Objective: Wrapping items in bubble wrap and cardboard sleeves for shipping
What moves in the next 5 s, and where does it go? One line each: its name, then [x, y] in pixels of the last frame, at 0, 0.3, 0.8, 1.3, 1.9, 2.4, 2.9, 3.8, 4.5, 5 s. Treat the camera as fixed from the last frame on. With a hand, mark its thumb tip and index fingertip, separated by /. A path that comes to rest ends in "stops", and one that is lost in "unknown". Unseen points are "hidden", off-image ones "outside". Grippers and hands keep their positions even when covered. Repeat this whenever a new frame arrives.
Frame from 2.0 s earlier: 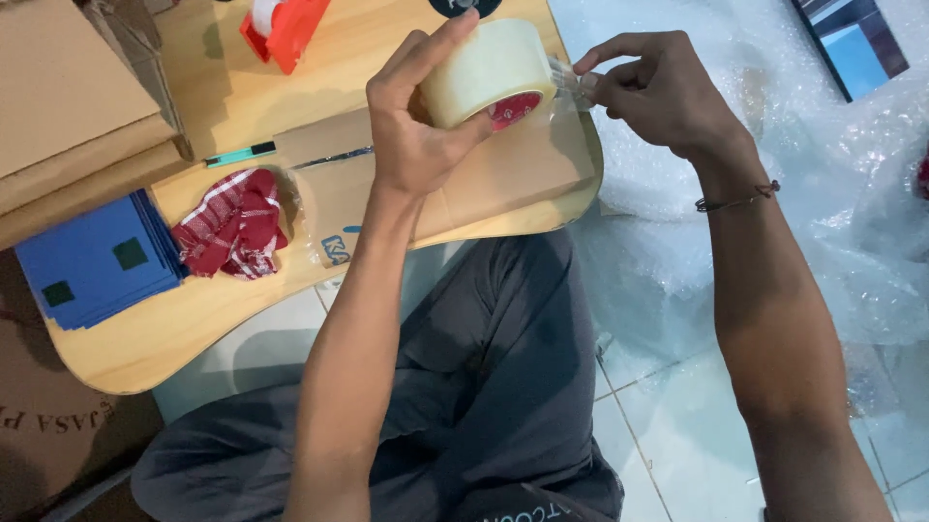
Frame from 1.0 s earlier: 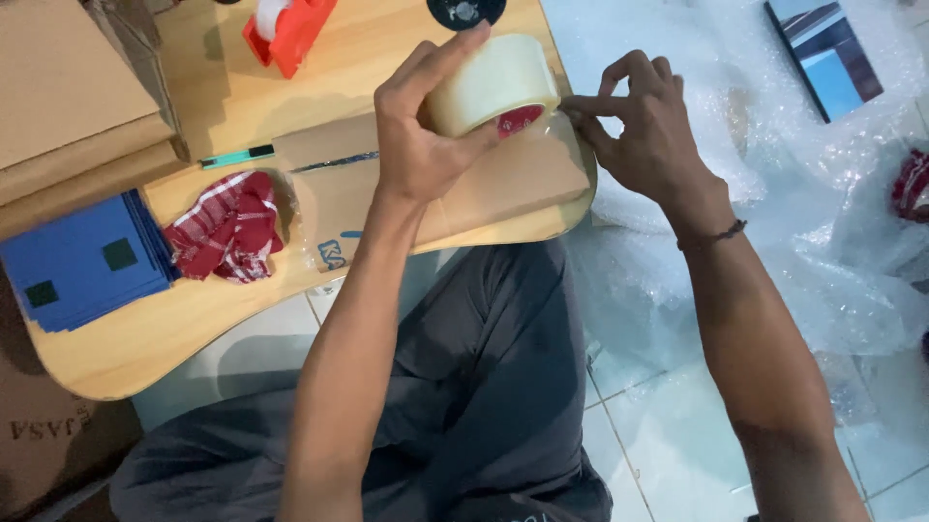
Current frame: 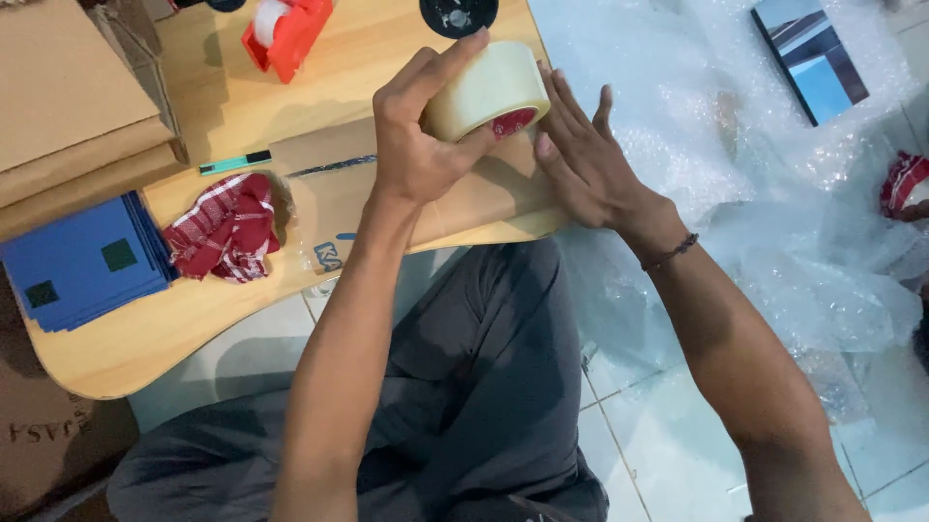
roll of clear packing tape: [489, 91] [511, 91] [453, 129] [437, 152] [372, 145] [383, 174] [361, 209] hidden [296, 249] hidden
flat cardboard sleeve package: [433, 183] [435, 185] [453, 189] [453, 187] [437, 175] [447, 174] [455, 179] [444, 188] [447, 186] [466, 183]
left hand: [510, 124]/[485, 39] [519, 128]/[536, 33] [449, 155]/[458, 94] [405, 179]/[430, 127] [370, 181]/[356, 101] [388, 189]/[365, 160] [349, 243]/[348, 200] [361, 239]/[348, 213] [310, 272]/[312, 217] [338, 249]/[312, 222]
right hand: [543, 144]/[531, 78] [533, 152]/[535, 84] [530, 156]/[528, 88] [527, 153]/[525, 86] [541, 132]/[532, 66] [541, 133]/[522, 104] [537, 117]/[523, 59] [413, 187]/[380, 125] [419, 168]/[392, 127] [428, 174]/[396, 109]

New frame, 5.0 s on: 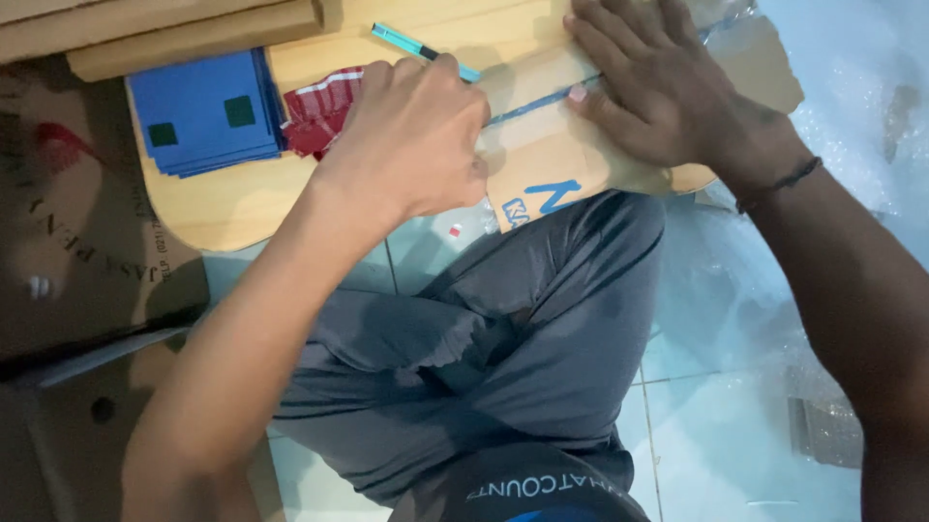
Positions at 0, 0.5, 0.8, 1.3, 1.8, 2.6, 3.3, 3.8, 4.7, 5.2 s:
roll of clear packing tape: hidden hidden hidden [453, 117] [465, 119] [478, 111] [466, 114] [461, 117] [438, 144] [444, 146]
flat cardboard sleeve package: [624, 116] [641, 101] [643, 99] [622, 101] [625, 91] [650, 98] [606, 97] [613, 95] [658, 82] [672, 77]
teal utility knife: [424, 51] [424, 51] [424, 51] [424, 51] [424, 51] [424, 51] [424, 51] [424, 51] [483, 49] [479, 61]
left hand: [470, 154]/[450, 121] [498, 138]/[481, 119] [473, 157]/[459, 126] [488, 140]/[476, 107] [492, 138]/[485, 106] [513, 128]/[492, 81] [493, 130]/[472, 86] [494, 135]/[481, 71] [447, 66]/[476, 30] [415, 49]/[441, 35]
right hand: [586, 97]/[577, 15] [522, 129]/[501, 25] [525, 109]/[506, 44] [571, 23]/outside [497, 112]/[487, 44] [573, 72]/[551, 53] [758, 2]/outside [654, 27]/[663, 3] [498, 124]/[535, 77] [495, 136]/[544, 74]

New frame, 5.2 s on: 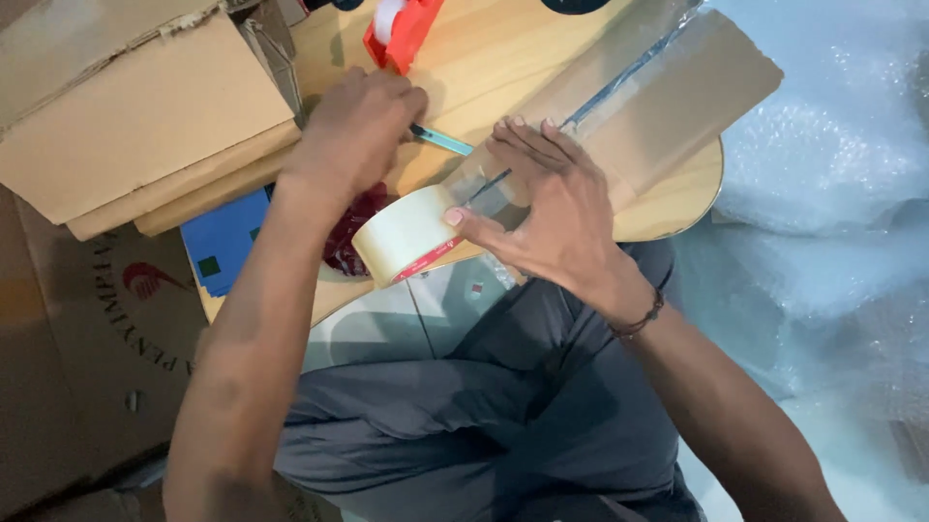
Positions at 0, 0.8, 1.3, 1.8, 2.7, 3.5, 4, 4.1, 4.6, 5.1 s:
roll of clear packing tape: [408, 235] [422, 234] [422, 234] [405, 246] [370, 204] [368, 108] [361, 116] stops
flat cardboard sleeve package: [613, 130] [642, 125] [646, 110] [640, 112] [598, 130] [579, 145] [578, 141] [576, 138] [578, 130] [573, 140]
teal utility knife: [438, 139] [446, 135] [475, 161] [432, 149] [328, 161] [264, 129] [265, 228] stops
left hand: [386, 136]/[404, 120] [371, 110]/[410, 103] [431, 126]/[457, 135] [403, 111]/[412, 120] [379, 220]/[344, 163] [387, 136]/[300, 98] [422, 179]/[328, 141] [414, 182]/[314, 145] [503, 233]/[488, 173] [507, 243]/[492, 174]
right hand: [453, 217]/[494, 144] [455, 224]/[508, 137] [450, 226]/[504, 135] [448, 245]/[504, 140] [508, 193]/[489, 134] [472, 229]/[486, 136] [462, 237]/[493, 122] [470, 232]/[497, 107] [483, 236]/[498, 96] [482, 231]/[492, 77]

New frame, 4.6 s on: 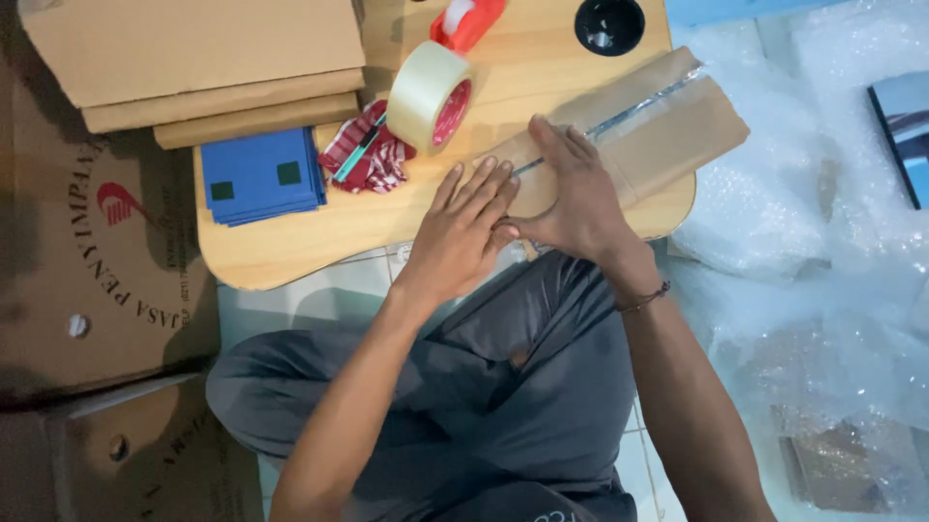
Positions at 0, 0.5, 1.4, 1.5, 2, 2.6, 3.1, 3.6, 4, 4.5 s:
flat cardboard sleeve package: [610, 148] [605, 154] [595, 161] stops
left hand: [526, 228]/[520, 176] [527, 238]/[520, 180] [571, 212]/[562, 154] [574, 210]/[566, 151] [575, 209]/[568, 148] [574, 208]/[565, 147] [573, 207]/[567, 145] [573, 210]/[565, 148] stops
right hand: [500, 234]/[536, 119] [502, 227]/[541, 100] [624, 149]/[609, 111] [642, 141]/[628, 103] [714, 85]/[718, 89] [700, 93]/[697, 107] [708, 67]/[696, 116] [701, 71]/[720, 47] [666, 110]/[651, 75] [583, 180]/[581, 137]

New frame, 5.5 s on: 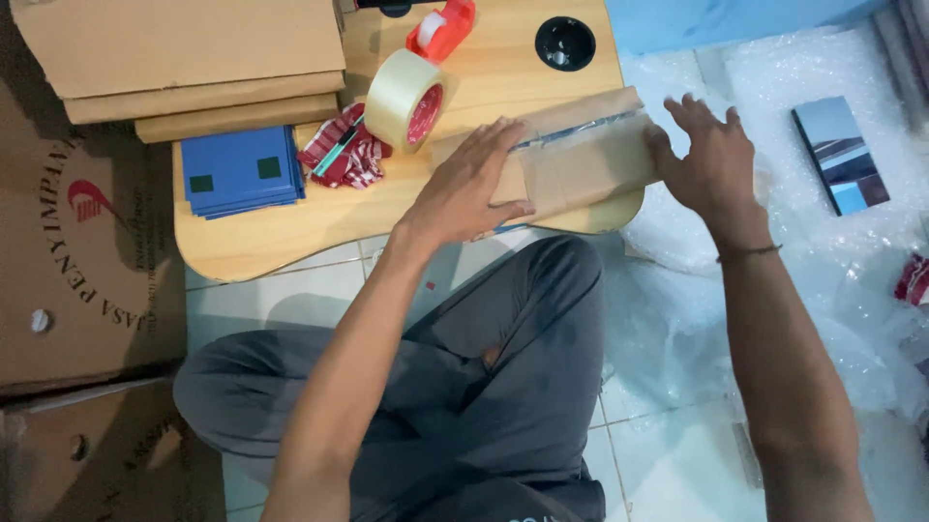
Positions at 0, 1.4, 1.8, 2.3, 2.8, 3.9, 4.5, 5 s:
sheet of bubble wrap: [718, 218] [718, 218] [748, 218] [829, 194] [794, 200] [743, 201] [831, 243] [892, 205]
left hand: [529, 207]/[522, 127] [580, 288]/[590, 263] [563, 328]/[571, 317] [566, 337]/[570, 322] [765, 251]/[825, 192] [711, 280]/[715, 262] [655, 302]/[642, 298] [653, 346]/[712, 292]
right hand: [653, 134]/[670, 104] [654, 256]/[682, 225] [739, 218]/[738, 216] outside [803, 210]/[812, 205] [768, 234]/[772, 238] outside outside

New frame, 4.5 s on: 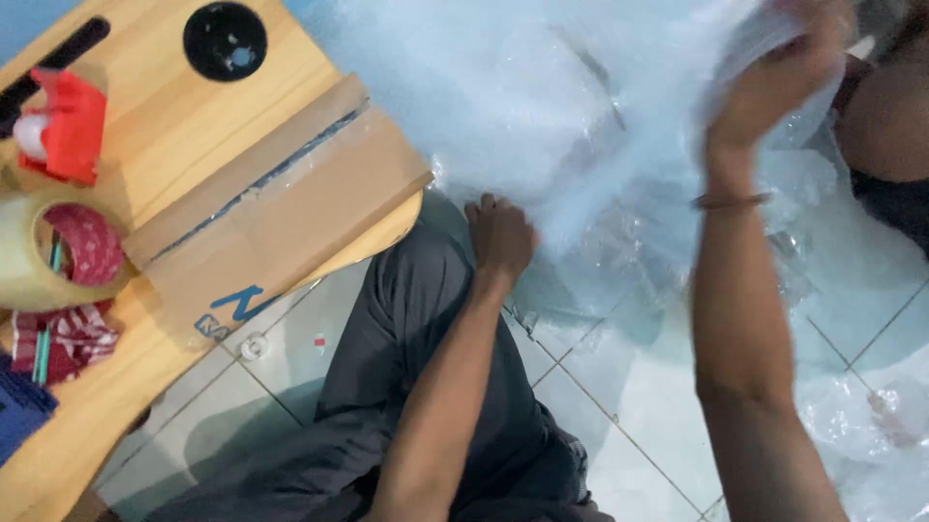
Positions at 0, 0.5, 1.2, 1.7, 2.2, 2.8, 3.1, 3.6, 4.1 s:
sheet of bubble wrap: [624, 109] [637, 58] [553, 231] [418, 284] [514, 387] [428, 294] [307, 299] [139, 338] [278, 177]
left hand: [527, 226]/[514, 227] [533, 285]/[564, 197] [497, 213]/[467, 134] [234, 361]/[232, 345] [455, 324]/[458, 322] [312, 502]/[234, 507] [226, 481]/[141, 484] outside unknown
right hand: outside/[770, 5] outside [578, 412]/[593, 411] [458, 403]/[459, 419] outside [766, 282]/[737, 288] [614, 261]/[570, 199] [339, 201]/[348, 129] [377, 24]/outside

